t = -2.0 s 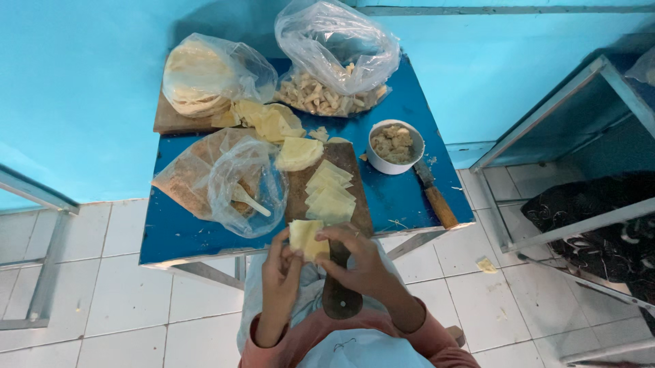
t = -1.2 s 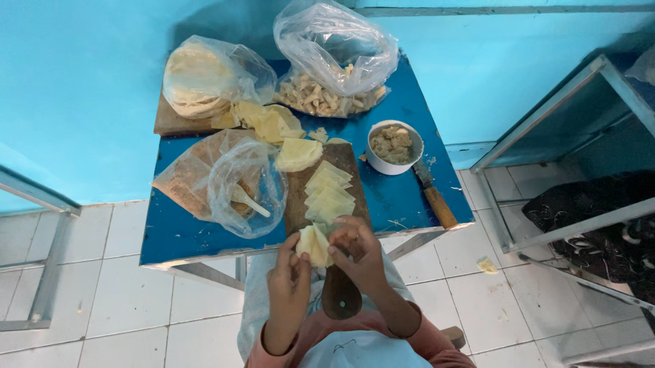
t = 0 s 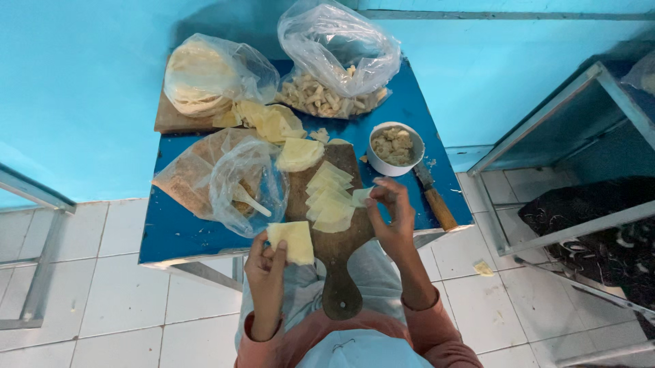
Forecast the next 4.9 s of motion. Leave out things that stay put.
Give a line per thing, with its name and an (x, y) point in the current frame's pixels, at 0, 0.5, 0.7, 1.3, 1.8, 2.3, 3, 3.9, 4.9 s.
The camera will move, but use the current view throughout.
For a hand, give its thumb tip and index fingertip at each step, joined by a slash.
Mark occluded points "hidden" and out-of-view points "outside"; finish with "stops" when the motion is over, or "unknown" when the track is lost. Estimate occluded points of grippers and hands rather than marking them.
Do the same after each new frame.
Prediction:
stack of yellow pastry wrappers: (291, 241) (289, 242) (289, 243) (318, 244) (319, 251) (319, 255) (295, 244) (292, 245) (296, 154)
thin yellow pastry wrapper: (362, 197) (329, 219) (329, 221) (334, 220) (334, 220) (334, 220) (334, 220) hidden hidden
thin yellow pastry wrapper: hidden hidden hidden hidden (344, 234) (342, 234) (364, 218) (335, 233) (338, 239)
left hand: (283, 244)/(279, 231) (280, 245)/(274, 231) (282, 245)/(277, 231) (317, 255)/(313, 237) (321, 254)/(313, 241) (320, 255)/(310, 243) (278, 248)/(274, 237) (276, 249)/(271, 238) (302, 237)/(279, 213)
right hand: (363, 207)/(372, 188) (335, 235)/(334, 224) (331, 240)/(329, 229) (327, 259)/(339, 238) (333, 253)/(345, 223) (332, 255)/(342, 223) (371, 222)/(381, 204) (345, 244)/(344, 231) (303, 140)/(291, 98)

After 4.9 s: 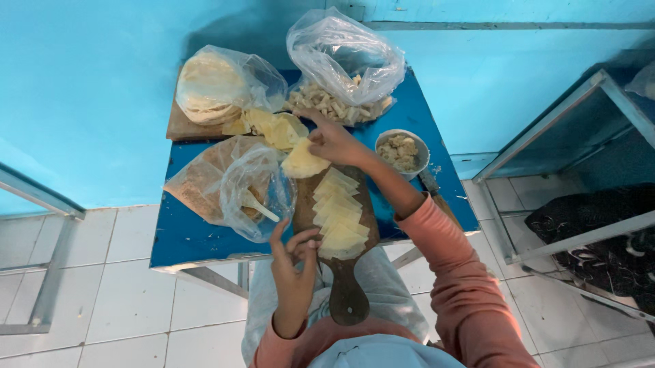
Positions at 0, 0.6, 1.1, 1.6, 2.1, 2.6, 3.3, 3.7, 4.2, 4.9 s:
left hand: (310, 242)/(287, 218) (315, 250)/(297, 227) (315, 252)/(298, 230) (328, 257)/(328, 244) (337, 260)/(334, 241) (338, 260)/(334, 240) (342, 255)/(335, 240) stops
right hand: (311, 147)/(299, 107) (393, 195)/(385, 167) (394, 189)/(384, 171) (380, 213)/(376, 193) (359, 244)/(343, 227) (362, 242)/(337, 231) (359, 235)/(341, 219) (360, 229)/(345, 216) (378, 198)/(386, 167) (395, 188)/(382, 161)

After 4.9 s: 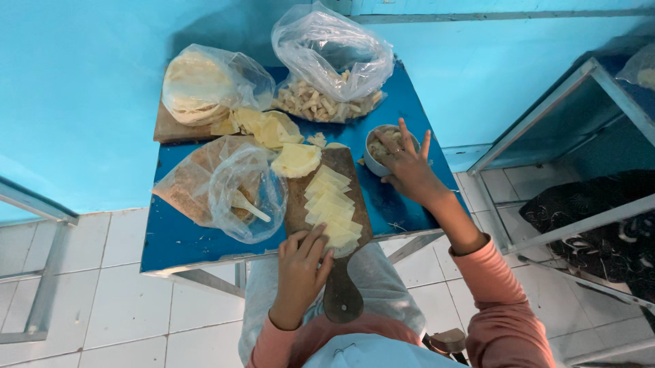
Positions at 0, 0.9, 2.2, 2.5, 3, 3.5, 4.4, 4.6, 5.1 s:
left hand: (330, 253)/(326, 238) (328, 250)/(322, 233) (331, 235)/(324, 217) (330, 235)/(325, 216) (329, 234)/(323, 214) (330, 223)/(322, 204) (328, 224)/(322, 205) (319, 218)/(319, 199) (317, 211)/(321, 191)
right hand: (386, 183)/(372, 157) (390, 189)/(387, 159) (358, 204)/(338, 198) (353, 214)/(334, 211) (360, 201)/(345, 196) (355, 208)/(332, 194) (355, 193)/(339, 187) (350, 197)/(331, 185) (346, 193)/(343, 185)

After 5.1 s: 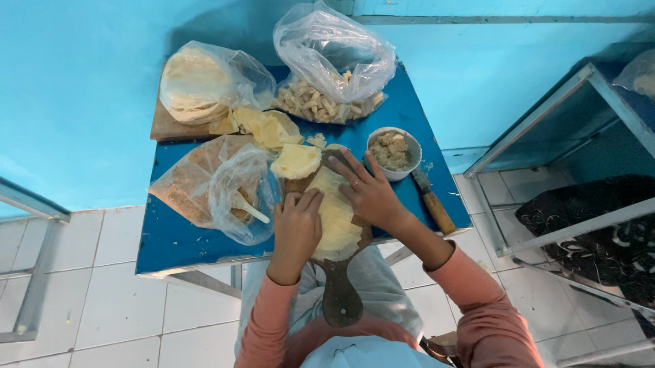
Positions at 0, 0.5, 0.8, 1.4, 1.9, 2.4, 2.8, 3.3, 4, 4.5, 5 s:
left hand: (316, 214)/(320, 193) (316, 216)/(321, 192) (316, 216)/(321, 193) (316, 215)/(322, 193) (316, 216)/(321, 193) (315, 215)/(321, 193) (315, 216)/(321, 193) (313, 216)/(320, 193) (310, 217)/(319, 194) (306, 275)/(308, 244) (301, 277)/(305, 251)
right hand: (346, 195)/(342, 187) (352, 200)/(330, 193) (354, 192)/(343, 186) (349, 186)/(335, 175) (351, 187)/(335, 176) (350, 183)/(329, 174) (352, 183)/(326, 166) (353, 201)/(331, 191) (340, 175)/(330, 163) (254, 217)/(250, 201) (262, 193)/(264, 180)

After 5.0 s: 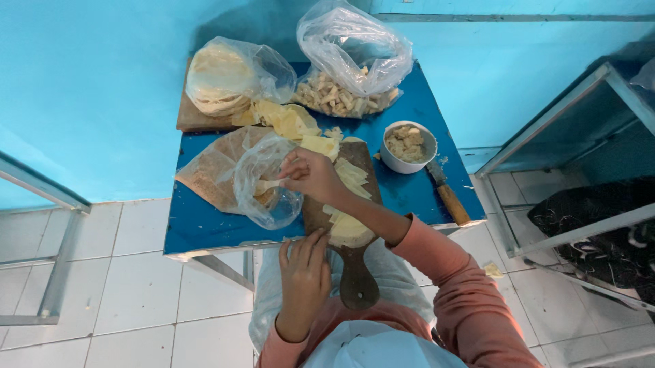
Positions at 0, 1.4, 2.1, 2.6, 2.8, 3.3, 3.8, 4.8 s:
white plastic spoon: (271, 184) (268, 188) (270, 185) (357, 199) (373, 219) (368, 228) (370, 229) (279, 185)
left hand: (321, 260)/(325, 236) (323, 254)/(323, 238) (322, 254)/(320, 237) (341, 249)/(330, 235) (342, 243)/(336, 235) (341, 236)/(340, 231) (342, 237)/(341, 227) (352, 238)/(356, 227)
right hand: (284, 180)/(286, 168) (285, 180)/(284, 167) (289, 176)/(287, 165) (390, 191)/(394, 183) (405, 213)/(409, 206) (400, 236)/(407, 228) (402, 236)/(415, 231) (375, 238)/(382, 210)

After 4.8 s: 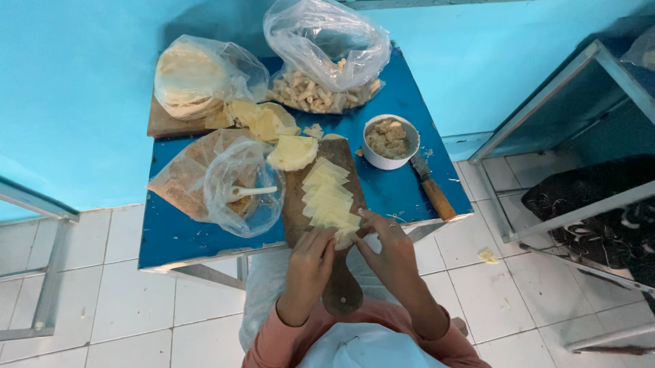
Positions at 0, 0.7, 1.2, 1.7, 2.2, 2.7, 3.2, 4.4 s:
left hand: (332, 242)/(335, 230) (332, 242)/(331, 226) (332, 247)/(333, 234) (331, 243)/(332, 236) (326, 237)/(328, 231) (328, 235)/(329, 229) (326, 226)/(324, 218) (317, 218)/(306, 200)
right hand: (357, 239)/(362, 211) (342, 239)/(349, 219) (348, 256)/(339, 221) (342, 246)/(343, 208) (339, 239)/(335, 214) (338, 227)/(332, 206) (337, 225)/(331, 206) (349, 194)/(346, 162)

